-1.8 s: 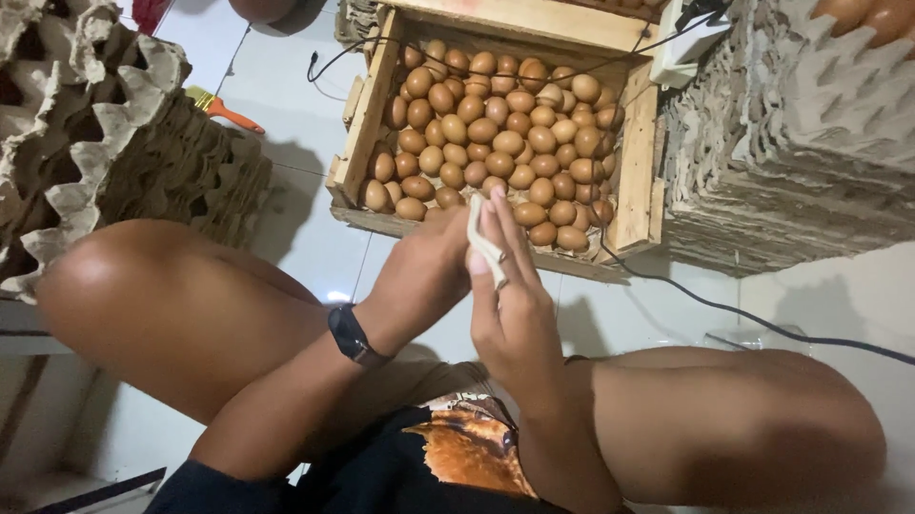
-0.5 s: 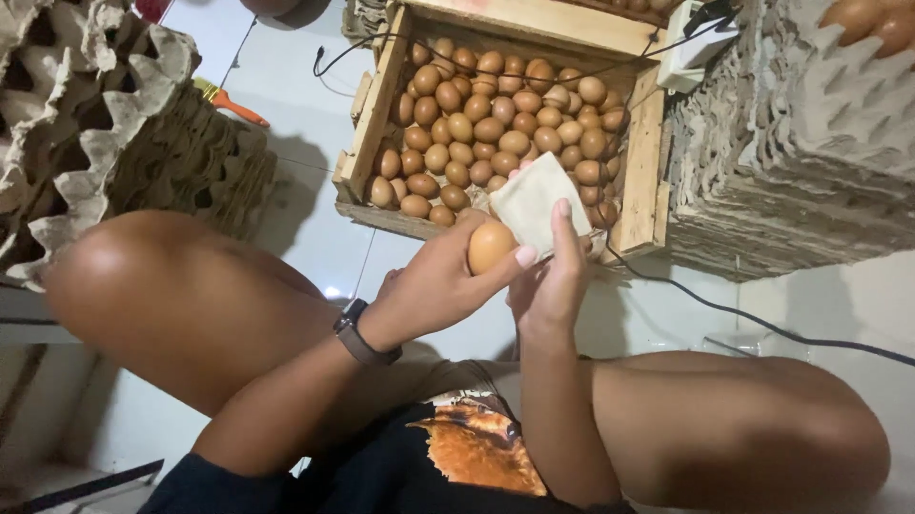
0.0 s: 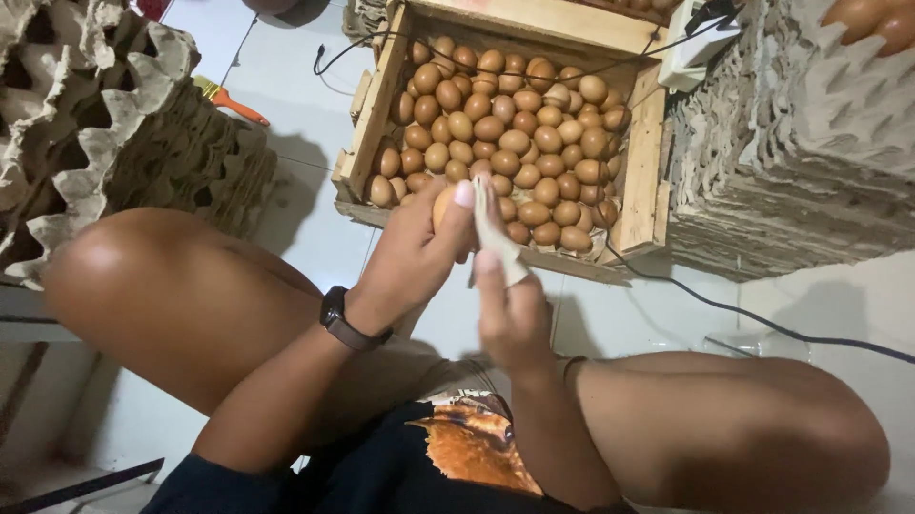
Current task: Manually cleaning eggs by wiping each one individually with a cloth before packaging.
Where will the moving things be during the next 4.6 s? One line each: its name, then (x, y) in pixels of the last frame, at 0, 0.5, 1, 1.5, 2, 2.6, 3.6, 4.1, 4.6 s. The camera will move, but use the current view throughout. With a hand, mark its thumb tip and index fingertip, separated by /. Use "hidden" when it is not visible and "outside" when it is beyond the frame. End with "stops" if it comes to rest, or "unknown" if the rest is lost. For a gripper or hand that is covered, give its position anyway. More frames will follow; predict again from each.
brown egg: (448, 208) (478, 237) (478, 238) hidden hidden (495, 168) (519, 154) hidden hidden
folded white cloth: (493, 233) (516, 212) (509, 214) (511, 218) (507, 235) (502, 239) (505, 236) (502, 238) (504, 223)
left hand: (466, 193)/(469, 235) (505, 228)/(483, 233) (493, 234)/(476, 222) (488, 226)/(477, 218) (476, 214)/(469, 205) (466, 206)/(464, 195) (471, 211)/(455, 201) (468, 209)/(466, 200) (490, 232)/(476, 224)
right hand: (487, 262)/(481, 213) (511, 220)/(508, 221) (514, 232)/(501, 219) (496, 207)/(479, 210) (495, 232)/(484, 192) (493, 236)/(467, 205) (494, 235)/(469, 216) (498, 259)/(481, 212) (497, 224)/(475, 212)

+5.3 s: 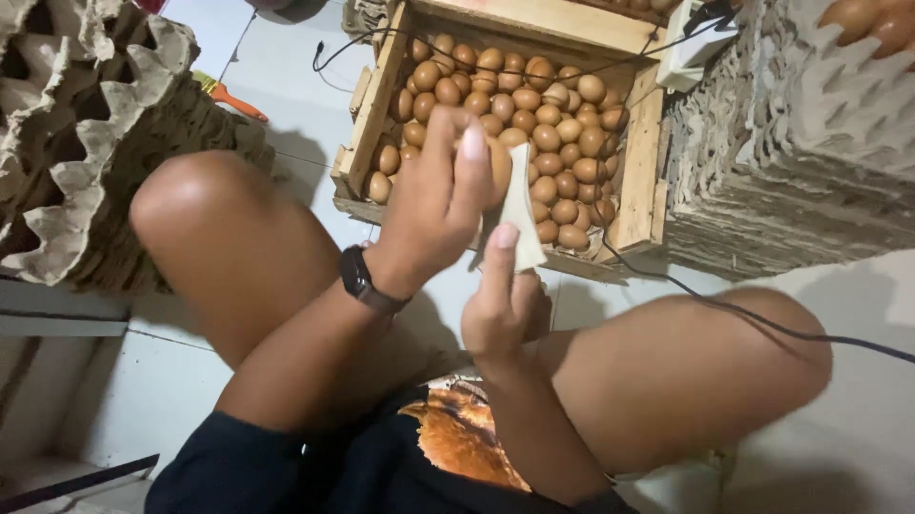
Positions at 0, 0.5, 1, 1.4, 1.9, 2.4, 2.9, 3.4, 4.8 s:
brown egg: hidden (507, 156) (531, 193) (550, 222) (507, 209) hidden hidden hidden hidden
folded white cloth: (518, 211) (543, 200) (580, 218) (587, 198) (545, 204) (516, 222) (515, 232) (511, 225) (516, 234)
left hand: (477, 137)/(486, 129) (531, 149)/(519, 141) (578, 159)/(556, 162) (568, 216)/(547, 209) (522, 204)/(503, 202) (503, 171)/(487, 174) (512, 168)/(496, 173) (496, 158)/(487, 161) (504, 165)/(503, 153)
right hand: (515, 238)/(481, 234) (541, 231)/(506, 182) (567, 224)/(550, 184) (601, 210)/(575, 185) (544, 222)/(506, 209) (507, 246)/(492, 233) (503, 251)/(480, 229) (503, 246)/(477, 252) (491, 260)/(501, 210)

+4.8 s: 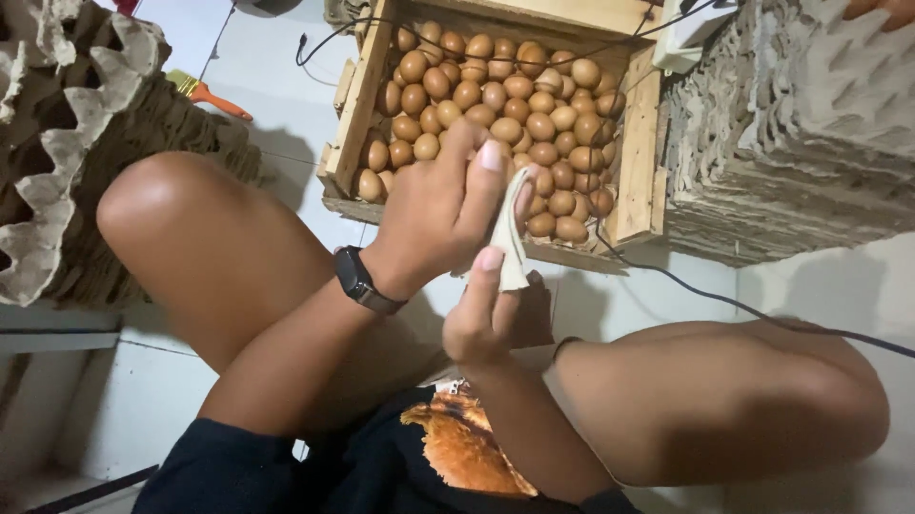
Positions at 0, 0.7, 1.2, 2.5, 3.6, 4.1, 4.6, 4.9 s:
brown egg: hidden (530, 228) (534, 230) hidden (524, 220) (525, 216) (518, 203) (512, 194)
folded white cloth: (510, 231) (569, 204) (568, 199) (521, 229) (565, 205) (563, 198) (549, 194) (539, 191)
left hand: (495, 160)/(494, 148) (544, 226)/(534, 204) (544, 226)/(531, 208) (511, 158)/(501, 150) (536, 224)/(522, 207) (535, 217)/(521, 204) (530, 206)/(512, 195) (523, 169)/(519, 175)
right hand: (487, 259)/(495, 207) (568, 197)/(541, 168) (587, 202)/(543, 167) (503, 256)/(495, 211) (568, 231)/(541, 190) (568, 225)/(513, 226) (549, 213)/(517, 193) (525, 208)/(519, 169)

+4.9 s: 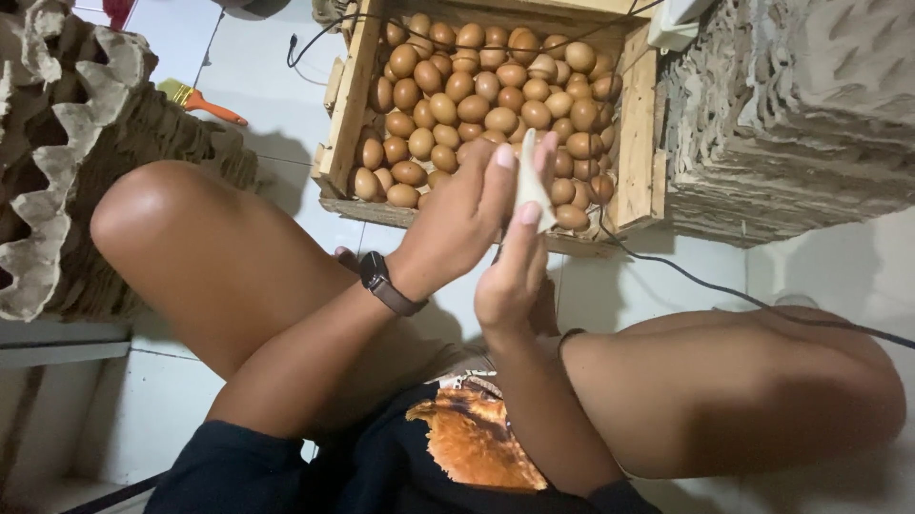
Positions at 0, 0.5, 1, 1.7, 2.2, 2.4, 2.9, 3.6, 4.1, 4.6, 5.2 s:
brown egg: (506, 186) (493, 170) (555, 184) (532, 166) (523, 160) (524, 165) (519, 197) (442, 320) (426, 315) (423, 330) (423, 336)
folded white cloth: (532, 183) (535, 177) (541, 155) (553, 187) (542, 186) (545, 174) (533, 202) (458, 314) (438, 308) (440, 328) (440, 336)
black charging cable: (470, 47) (470, 47) (470, 47) (470, 47) (470, 47) (470, 47) (470, 47) (470, 47) (483, 25) outside outside
left hand: (515, 160)/(513, 166) (508, 162)/(509, 154) (541, 199)/(557, 154) (509, 202)/(532, 140) (503, 187)/(523, 138) (506, 185)/(524, 144) (458, 195)/(473, 146) (316, 24)/(306, 8) (336, 33)/(335, 31) outside outside
right hand: (517, 201)/(512, 160) (525, 212)/(480, 203) (574, 173)/(535, 189) (518, 167)/(510, 216) (508, 175)/(512, 184) (513, 177)/(517, 168) (547, 194)/(530, 177) (451, 314)/(449, 291) (432, 310)/(432, 291) (423, 334)/(430, 309) (421, 342)/(432, 316)

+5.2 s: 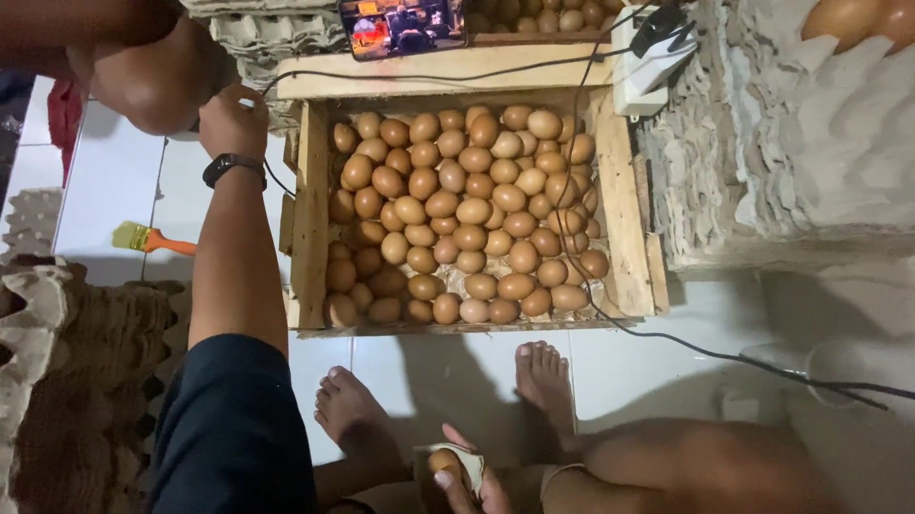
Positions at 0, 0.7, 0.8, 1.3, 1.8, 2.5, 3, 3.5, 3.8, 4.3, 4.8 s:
brown egg: (445, 467) (458, 489) (459, 482) (540, 500) (410, 496) (392, 455) (384, 472) outside (394, 512) (420, 506) (401, 490)
folded white cloth: (463, 463) (472, 488) (473, 481) (577, 492) (422, 512) (437, 498) outside outside outside (449, 499) outside
black charging cable: (407, 77) (365, 151) stops
left hand: (255, 110)/(259, 102) (210, 73)/(203, 83) (219, 98)/(201, 102) outside/(401, 456) (376, 454)/outside (420, 505)/(388, 403) (413, 503)/(373, 439) outside/(437, 489) outside/(398, 473) outside/(425, 473) outside/(390, 463)
right hand: (444, 478)/(449, 437) (464, 488)/(453, 445) (481, 486)/(454, 450) outside/(549, 401) (401, 510)/(404, 496) outside/(428, 476) outside outside/(440, 486) outside outside/(441, 460) outside/(440, 503)

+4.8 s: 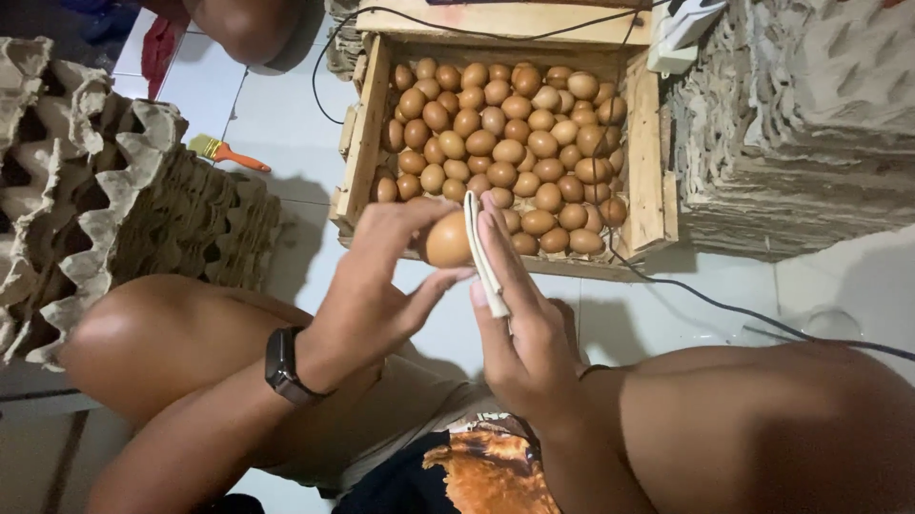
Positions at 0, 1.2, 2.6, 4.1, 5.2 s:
brown egg: (450, 240) (460, 261) (467, 250) (479, 249) (474, 258)
folded white cloth: (482, 254) (490, 269) (504, 237) (510, 245) (505, 248)
left hand: (464, 275)/(449, 206) (466, 289)/(462, 221) (467, 279)/(472, 218) stops
right hand: (477, 293)/(486, 215) (488, 307)/(484, 240) (506, 270)/(496, 207) (506, 276)/(499, 215) (498, 284)/(505, 210)

